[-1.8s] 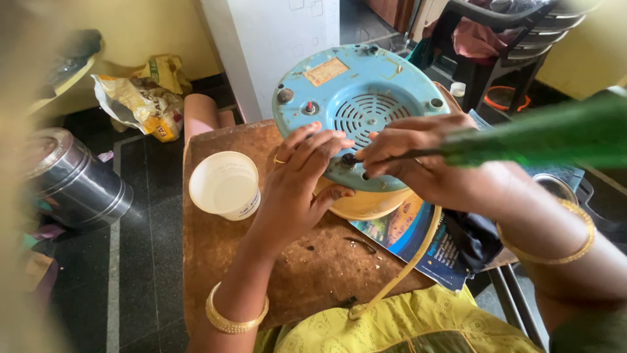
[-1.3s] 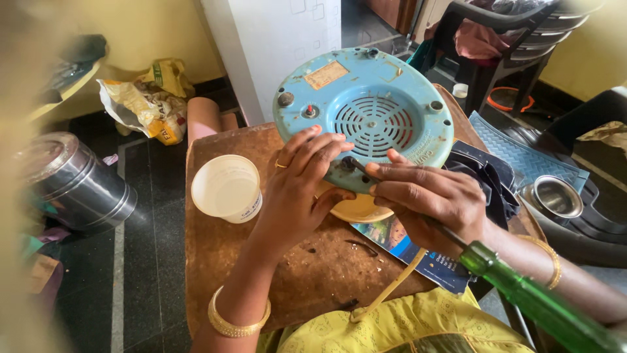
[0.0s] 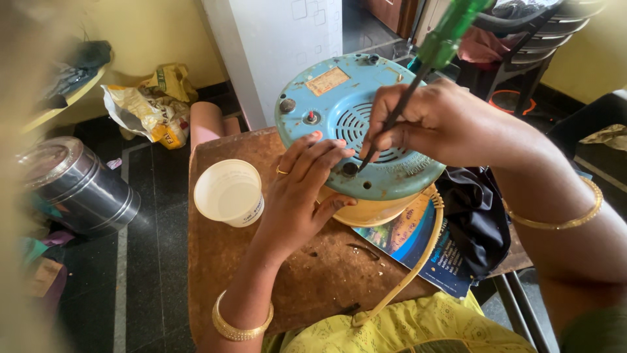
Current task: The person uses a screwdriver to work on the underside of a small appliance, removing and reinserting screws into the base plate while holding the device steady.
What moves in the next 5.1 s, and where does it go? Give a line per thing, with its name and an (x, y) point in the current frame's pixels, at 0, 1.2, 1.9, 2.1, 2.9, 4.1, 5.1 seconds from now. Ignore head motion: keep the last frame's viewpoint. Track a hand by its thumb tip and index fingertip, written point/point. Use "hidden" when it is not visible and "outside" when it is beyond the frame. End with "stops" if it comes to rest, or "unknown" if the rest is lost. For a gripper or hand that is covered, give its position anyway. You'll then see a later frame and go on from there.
green-handled screwdriver: (431, 57) (411, 45) (495, 166) (481, 249) (482, 266) (465, 111) (435, 285)
right hand: (377, 145)/(377, 138) (368, 143)/(372, 138) (383, 171)/(394, 172) (375, 185)/(385, 183) (392, 197)/(404, 194) (385, 165)/(382, 159) (370, 201)/(373, 194)

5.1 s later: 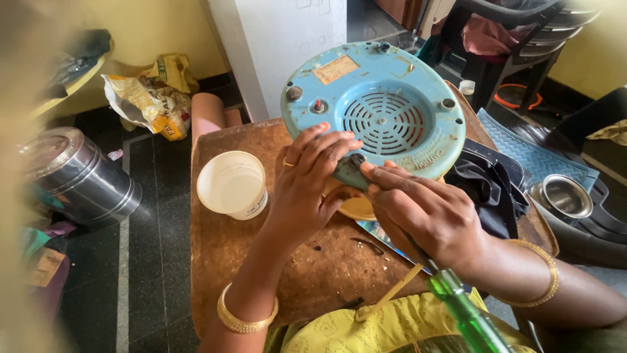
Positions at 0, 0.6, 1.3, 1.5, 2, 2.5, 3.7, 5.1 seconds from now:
green-handled screwdriver: (443, 282) (529, 243) (533, 245) (536, 246) (533, 245) (526, 249) (513, 139) (500, 217)
left hand: (352, 189)/(356, 144) (362, 174)/(360, 154) (373, 164)/(363, 160) (373, 165)/(361, 159) (363, 157)/(356, 158) (365, 154)/(351, 155) (359, 173)/(354, 156) (354, 166)/(351, 149)
right hand: (376, 197)/(380, 190) (415, 185)/(428, 184) (417, 187)/(434, 187) (418, 188)/(436, 188) (415, 186)/(436, 186) (410, 188)/(432, 189) (398, 165)/(395, 154) (380, 179)/(381, 172)

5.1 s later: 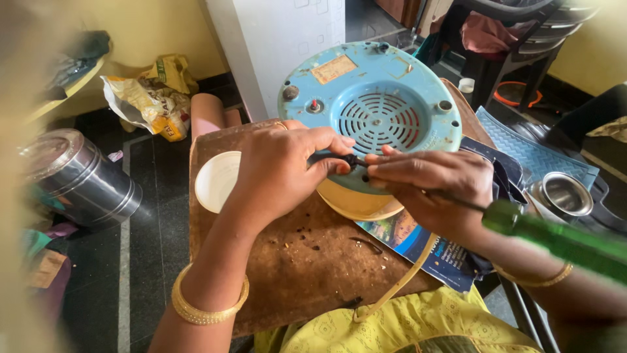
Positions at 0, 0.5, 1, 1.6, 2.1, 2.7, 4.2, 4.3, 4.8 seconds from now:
green-handled screwdriver: (495, 215) (497, 232) (522, 164) (477, 116) (470, 259) (440, 278) (511, 267) stops
left hand: (349, 164)/(345, 147) (351, 165)/(346, 146) (353, 168)/(348, 150) (351, 167)/(347, 147) (348, 163)/(344, 147) (348, 161)/(346, 144) (355, 159)/(343, 154) (355, 156)/(348, 150) (355, 155)/(357, 152)
right hand: (375, 177)/(376, 170) (380, 177)/(380, 168) (391, 169)/(387, 160) (374, 155)/(367, 149) (375, 182)/(369, 175) (374, 198)/(362, 177) (407, 204)/(412, 182) stops

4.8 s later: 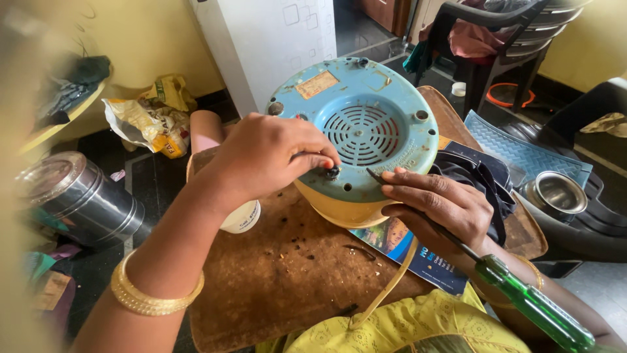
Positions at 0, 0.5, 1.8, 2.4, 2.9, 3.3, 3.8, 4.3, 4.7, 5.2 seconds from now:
green-handled screwdriver: (486, 267) (482, 266) (479, 270) (477, 270) (475, 270) (475, 271) (477, 271) (475, 270) (466, 250) (427, 156)
left hand: (332, 164)/(335, 161) (334, 172)/(321, 169) (328, 166)/(320, 158) (315, 166)/(315, 163) (310, 159)/(312, 158) (320, 145)/(316, 143) (286, 224)/(281, 223) (275, 220)/(268, 218) (282, 186)/(263, 198) (313, 169)/(301, 139)
right hand: (385, 208)/(389, 187) (382, 209)/(386, 187) (380, 209)/(384, 189) (378, 210)/(384, 188) (380, 207)/(383, 186) (381, 208)/(385, 186) (381, 203)/(387, 183) (379, 205)/(385, 182) (407, 180)/(407, 165) (432, 91)/(419, 45)

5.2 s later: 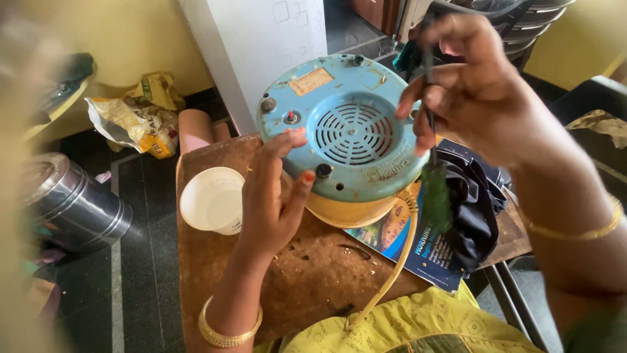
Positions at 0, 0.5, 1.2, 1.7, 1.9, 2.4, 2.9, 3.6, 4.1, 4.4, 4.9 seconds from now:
green-handled screwdriver: (433, 157) (439, 93) (458, 97) (469, 101) (474, 100) (411, 73) (422, 56) (467, 116) (457, 128) (451, 113) (414, 95)
left hand: (313, 169)/(301, 138) (345, 201)/(312, 142) (348, 203)/(311, 145) (347, 203)/(310, 146) (346, 201)/(310, 146) (345, 201)/(305, 154) (348, 202)/(311, 144) stops
right hand: (438, 90)/(428, 43) (353, 147)/(333, 133) (359, 151)/(333, 147) (354, 149)/(336, 149) (356, 143)/(339, 155) (351, 157)/(364, 153) (342, 149)/(338, 158) (328, 162)/(348, 162) (326, 162)/(350, 167) (347, 162)/(341, 153) (346, 152)/(330, 152)

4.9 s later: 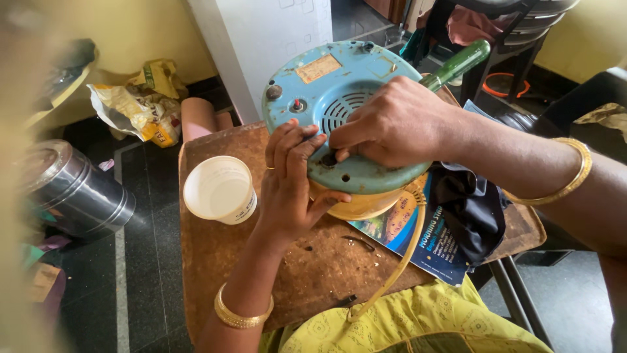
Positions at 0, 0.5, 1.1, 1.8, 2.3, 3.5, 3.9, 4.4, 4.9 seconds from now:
green-handled screwdriver: (423, 88) (415, 94) (425, 97) (425, 96) (425, 96) (428, 97) (432, 97) (431, 97) (439, 98)
left hand: (353, 197)/(319, 136) (340, 186)/(322, 139) (336, 172)/(329, 162) (337, 162)/(324, 156) (342, 160)/(327, 156) (331, 176)/(312, 161) (267, 182)/(262, 177) (264, 217)/(269, 211) (324, 202)/(293, 166)
right hand: (353, 146)/(336, 147) (344, 123)/(341, 122) (350, 127)/(354, 114) (352, 130)/(356, 118) (352, 130)/(355, 118) (350, 125)/(354, 110) (349, 124)/(350, 110) (347, 122)/(351, 109) (356, 119)/(339, 125)

